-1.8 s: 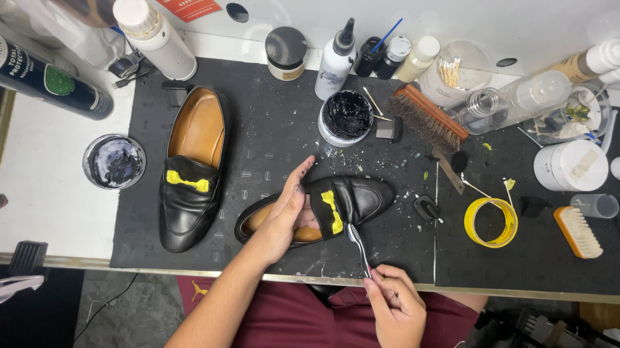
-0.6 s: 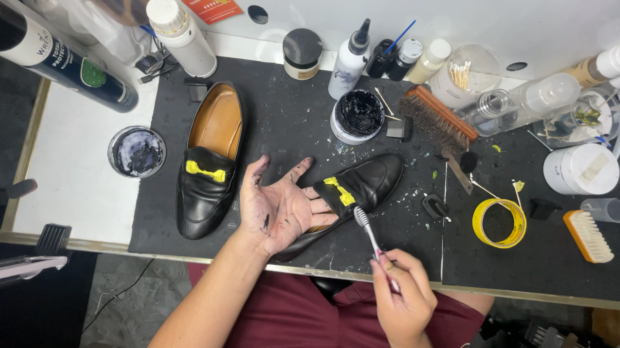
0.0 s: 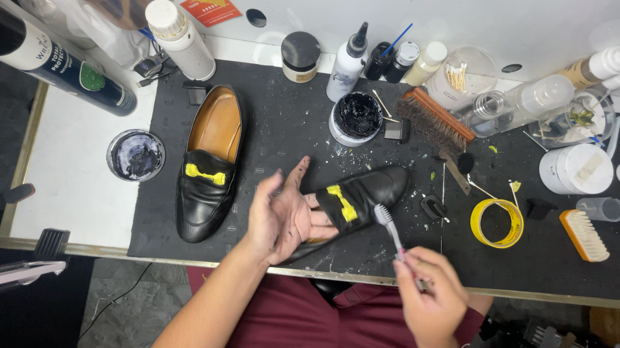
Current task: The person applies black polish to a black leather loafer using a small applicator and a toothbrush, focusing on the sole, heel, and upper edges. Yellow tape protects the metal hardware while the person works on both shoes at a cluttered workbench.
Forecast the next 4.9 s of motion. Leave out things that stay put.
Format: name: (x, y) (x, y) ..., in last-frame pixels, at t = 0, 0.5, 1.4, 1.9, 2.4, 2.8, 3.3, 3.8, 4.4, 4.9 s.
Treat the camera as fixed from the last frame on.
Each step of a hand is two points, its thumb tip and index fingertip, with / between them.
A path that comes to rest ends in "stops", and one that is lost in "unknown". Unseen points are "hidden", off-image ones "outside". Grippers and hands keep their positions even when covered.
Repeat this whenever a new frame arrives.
black leather loafer with yellow tape: (331, 211) (322, 229) (310, 233) (313, 233) (318, 212) (324, 196) (324, 193) (328, 197) stops
pink and white toothbrush: (399, 246) (389, 136) (355, 229) (356, 223) (371, 235) (359, 240) (356, 239) (364, 219) (367, 247) (362, 233)
left hand: (280, 172)/(310, 160) (327, 237)/(329, 163) (324, 189)/(353, 183) (320, 183)/(355, 181) (300, 171)/(338, 152) (265, 196)/(306, 149) (296, 256)/(293, 171) (276, 237)/(295, 163) (255, 205)/(300, 152) (257, 203)/(302, 152)
right hand: (401, 257)/(409, 254) (397, 151)/(400, 140) (372, 231)/(365, 223) (367, 225)/(362, 219) (385, 251)/(384, 236) (363, 267)/(366, 245) (358, 258)/(361, 237) (369, 245)/(370, 226) (368, 260)/(371, 242) (365, 251)/(366, 235)

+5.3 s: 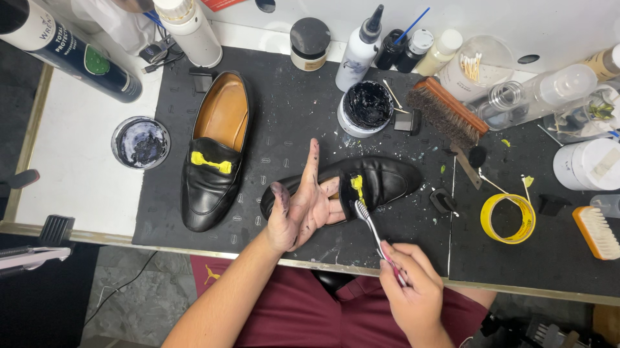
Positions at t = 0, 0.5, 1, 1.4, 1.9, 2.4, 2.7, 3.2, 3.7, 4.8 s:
black leather loafer with yellow tape: (343, 191) (345, 196) (345, 196) (344, 191) (343, 186) (338, 184) (340, 189) (339, 189) (334, 202) (333, 200)
pink and white toothbrush: (379, 242) (382, 222) (377, 255) (368, 252) (375, 243) (405, 228) (399, 229) (428, 204) (417, 120) (441, 228)
left hand: (266, 187)/(314, 141) (270, 166)/(325, 141) (274, 139)/(332, 143) (257, 122)/(327, 140) (243, 121)/(317, 144) (245, 131)/(310, 141) (259, 144)/(314, 139) (277, 144)/(320, 137) (294, 142)/(338, 148) (284, 142)/(333, 147)
right hand: (381, 255)/(382, 236) (385, 244)/(384, 228) (376, 263)/(378, 248) (370, 261)/(374, 248) (375, 256)/(381, 243) (400, 245)/(405, 231) (396, 245)/(400, 231) (422, 228)/(424, 207) (417, 143)/(410, 122) (426, 256)/(428, 239)

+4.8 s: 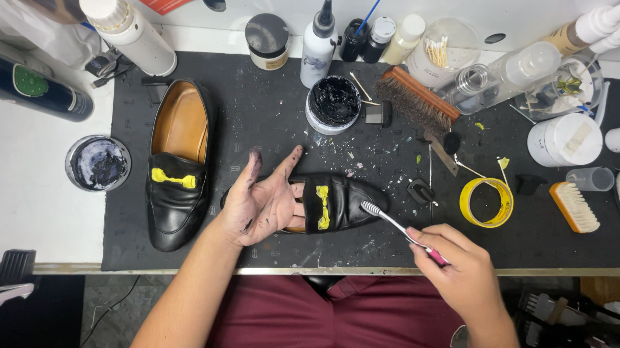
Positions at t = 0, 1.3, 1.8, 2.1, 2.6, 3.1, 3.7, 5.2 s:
black leather loafer with yellow tape: (308, 203) (313, 199) (308, 215) (307, 219) (307, 217) (309, 214) (309, 199) (312, 206)
pink and white toothbrush: (405, 231) (390, 236) (450, 198) (456, 207) stops
small black sponge applicator: (420, 191) (420, 191) (420, 191) (397, 184) (317, 208) (325, 206) (373, 219) (313, 177)
left hand: (248, 149)/(304, 148) (251, 163)/(286, 155) (261, 154)/(309, 153) (264, 154)/(313, 158) (261, 149)/(310, 159) (259, 146)/(308, 155) (232, 164)/(277, 156) (237, 175)/(281, 163)
right hand: (407, 249)/(408, 232) (398, 251)/(402, 236) (442, 211)/(454, 196) (402, 194)/(400, 181) (335, 219)/(314, 209) (336, 218)/(319, 207) (364, 220)/(371, 212) (311, 183)/(314, 170)

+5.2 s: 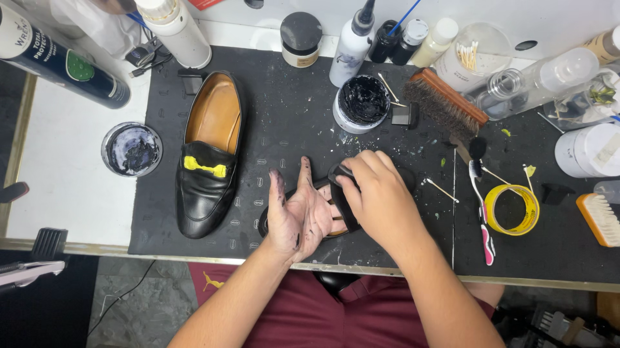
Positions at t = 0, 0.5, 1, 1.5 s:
small black sponge applicator: (340, 175) (384, 221) (380, 210) (384, 193)
right hand: (341, 179)/(344, 167) (388, 228)/(384, 213) (394, 215)/(383, 202) (384, 201)/(390, 191)

